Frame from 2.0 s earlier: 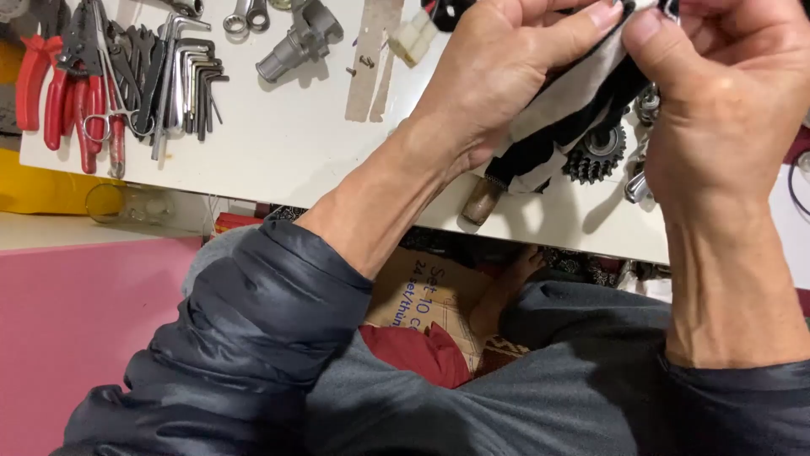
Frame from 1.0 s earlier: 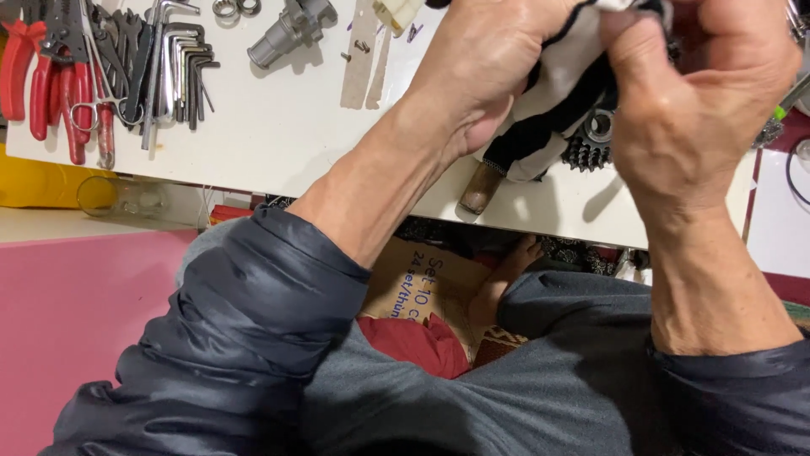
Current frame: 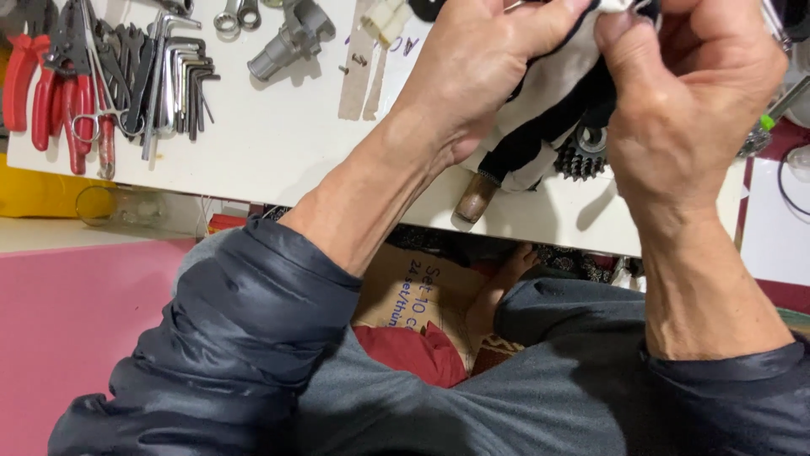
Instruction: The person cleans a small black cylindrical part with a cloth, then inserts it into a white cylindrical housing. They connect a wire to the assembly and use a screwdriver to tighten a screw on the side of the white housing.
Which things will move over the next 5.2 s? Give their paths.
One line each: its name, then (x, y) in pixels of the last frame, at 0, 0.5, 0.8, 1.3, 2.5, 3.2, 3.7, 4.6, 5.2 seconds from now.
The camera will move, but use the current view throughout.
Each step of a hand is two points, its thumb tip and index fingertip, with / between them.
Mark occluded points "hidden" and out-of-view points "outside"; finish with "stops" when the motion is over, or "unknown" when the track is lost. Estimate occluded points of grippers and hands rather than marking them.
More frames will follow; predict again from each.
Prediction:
black and white striped cloth: (554, 101) (560, 84) (558, 78) (560, 76) (559, 90) (564, 93) (571, 94) stops
black round switch part with cable, cap and white connector: (424, 8) outside outside outside outside outside outside outside outside
left hand: outside outside outside outside (583, 25)/outside (558, 31)/outside (581, 26)/outside (579, 17)/outside (582, 13)/outside
right hand: (614, 9)/(628, 25) (589, 21)/(607, 25) (594, 16)/(619, 17) (622, 14)/outside outside (620, 9)/outside outside/(678, 5) (619, 1)/outside (609, 8)/outside

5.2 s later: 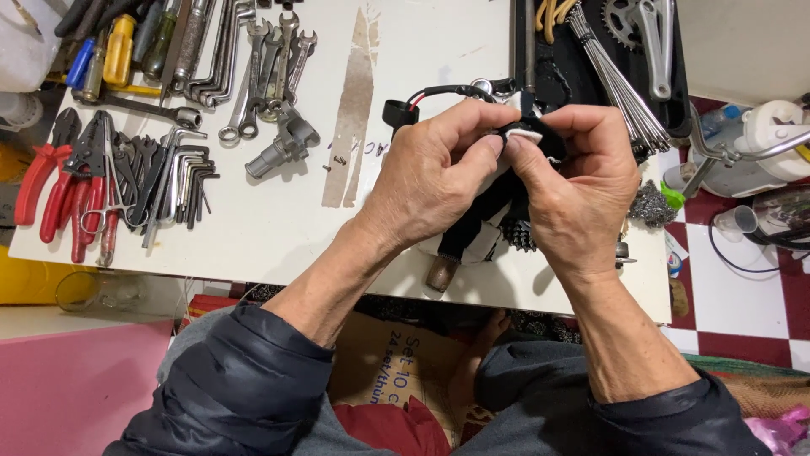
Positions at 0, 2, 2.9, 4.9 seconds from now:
black and white striped cloth: (499, 196) (472, 202) (484, 206) (489, 196)
black round switch part with cable, cap and white connector: (449, 91) hidden hidden (360, 152)
left hand: (494, 144)/(519, 121) (402, 167)/(398, 176) (362, 210)/(363, 217) (464, 140)/(446, 169)
right hand: (515, 137)/(548, 122) (497, 130)/(513, 118) (496, 126)/(514, 139) (515, 129)/(535, 121)

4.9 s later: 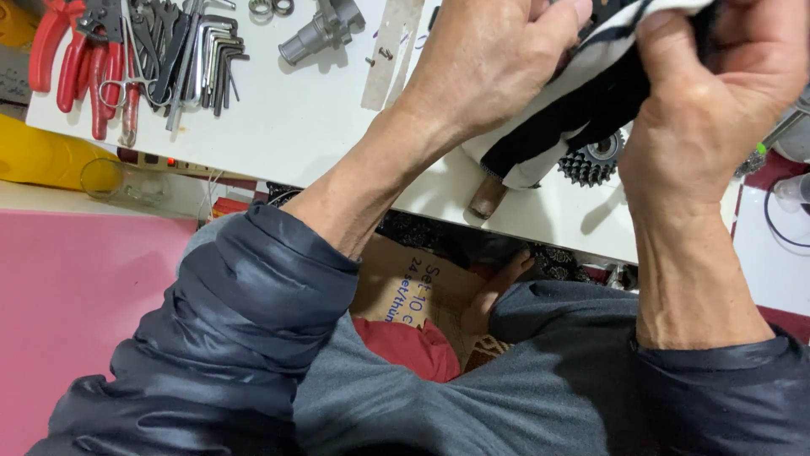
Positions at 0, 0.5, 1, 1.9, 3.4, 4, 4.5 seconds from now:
black and white striped cloth: (589, 95) (564, 105) (591, 91) (596, 87) (576, 134) stops
black round switch part with cable, cap and white connector: (437, 19) hidden hidden (575, 5) (599, 25) (623, 32) (633, 35)
right hand: (647, 2)/outside (567, 47)/(606, 14) (644, 9)/outside (612, 25)/outside (586, 49)/outside (604, 30)/(598, 2) (605, 39)/(598, 19)

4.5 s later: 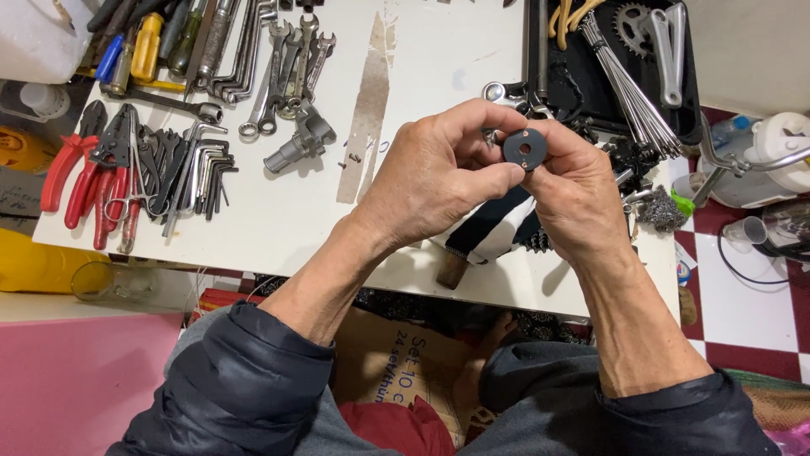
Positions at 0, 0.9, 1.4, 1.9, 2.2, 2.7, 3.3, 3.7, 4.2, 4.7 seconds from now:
black and white striped cloth: (491, 224) (491, 224) (491, 224) (491, 224) (491, 224) (491, 224) (500, 208) (519, 198) (532, 172) (548, 198)
black round switch part with cable, cap and white connector: (524, 149) (524, 149) (507, 183) (511, 183) (510, 183) (490, 160) (500, 174) (499, 181) (522, 200) (541, 215)
left hand: (512, 173)/(529, 136) (514, 174)/(527, 140) (500, 144)/(517, 116) (493, 132)/(510, 125) (502, 136)/(506, 120) (488, 114)/(497, 109) (491, 123)/(501, 130) (497, 134)/(505, 143) (522, 151)/(535, 163) (538, 163)/(557, 167)
right hand: (508, 151)/(502, 136) (504, 158)/(504, 144) (512, 153)/(508, 150) (512, 154)/(509, 146) (512, 153)/(509, 146) (502, 199)/(497, 159) (501, 224)/(496, 199) (550, 188)/(545, 186) (550, 170)/(549, 151) (574, 156)/(584, 142)

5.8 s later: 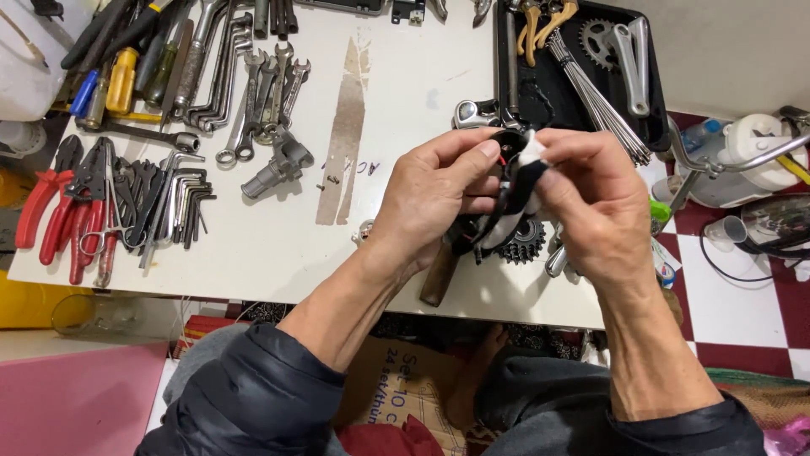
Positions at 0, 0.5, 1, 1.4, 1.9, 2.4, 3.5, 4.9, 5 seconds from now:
black round switch part with cable, cap and white connector: (501, 190) (492, 196) (482, 184) (498, 163) (501, 161) (502, 162) (457, 192) (474, 207) (482, 207)
left hand: (496, 149)/(508, 131) (494, 157)/(507, 132) (491, 145)/(502, 129) (493, 154)/(513, 119) (497, 161)/(514, 122) (500, 164)/(517, 123) (474, 126)/(498, 128) (485, 143)/(508, 143) (489, 149)/(509, 148)
right hand: (540, 172)/(547, 155) (532, 192)/(531, 168) (529, 184)/(533, 152) (536, 171)/(552, 145) (542, 179)/(553, 145) (544, 180)/(549, 145) (548, 162)/(548, 141) (528, 169)/(530, 162) (528, 169)/(537, 158)

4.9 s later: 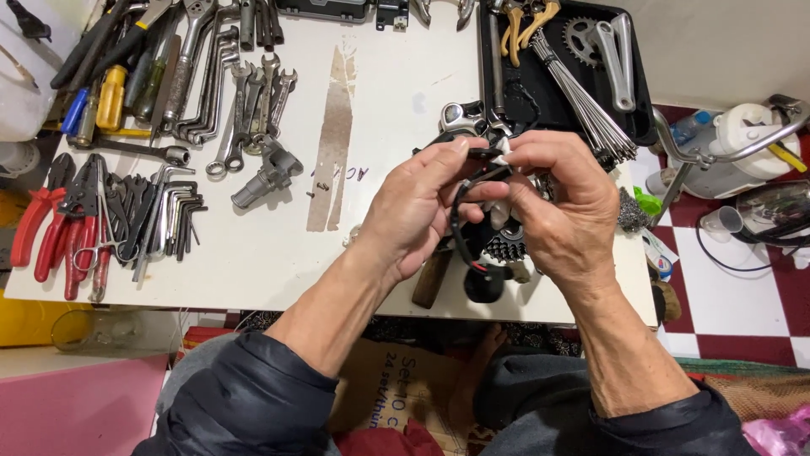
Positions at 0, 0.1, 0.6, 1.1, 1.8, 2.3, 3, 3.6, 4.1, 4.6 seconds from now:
black and white striped cloth: (500, 196) (498, 200) (497, 209) (502, 225) (511, 198) (499, 206) (491, 206) (494, 208) (507, 189) (515, 179)
black round switch part with cable, cap and white connector: (458, 209) (466, 209) (484, 222) (502, 221) (482, 204) (487, 210) (488, 206) (485, 208) (475, 198) (446, 199)
left hand: (464, 145)/(489, 144) (470, 151)/(490, 149) (483, 154)/(492, 174) (489, 162)/(489, 188) (476, 145)/(484, 152) (474, 151)/(486, 148) (485, 163)/(488, 154) (483, 165)/(484, 162) (469, 162)/(475, 144) (462, 153)/(468, 132)
right hand: (508, 169)/(509, 162) (509, 170)/(516, 158) (506, 176)/(510, 160) (504, 183)/(499, 175) (543, 159)/(541, 150) (517, 168)/(523, 156) (505, 164)/(505, 158) (498, 169)/(497, 166) (545, 148)/(551, 138) (568, 137)/(574, 131)

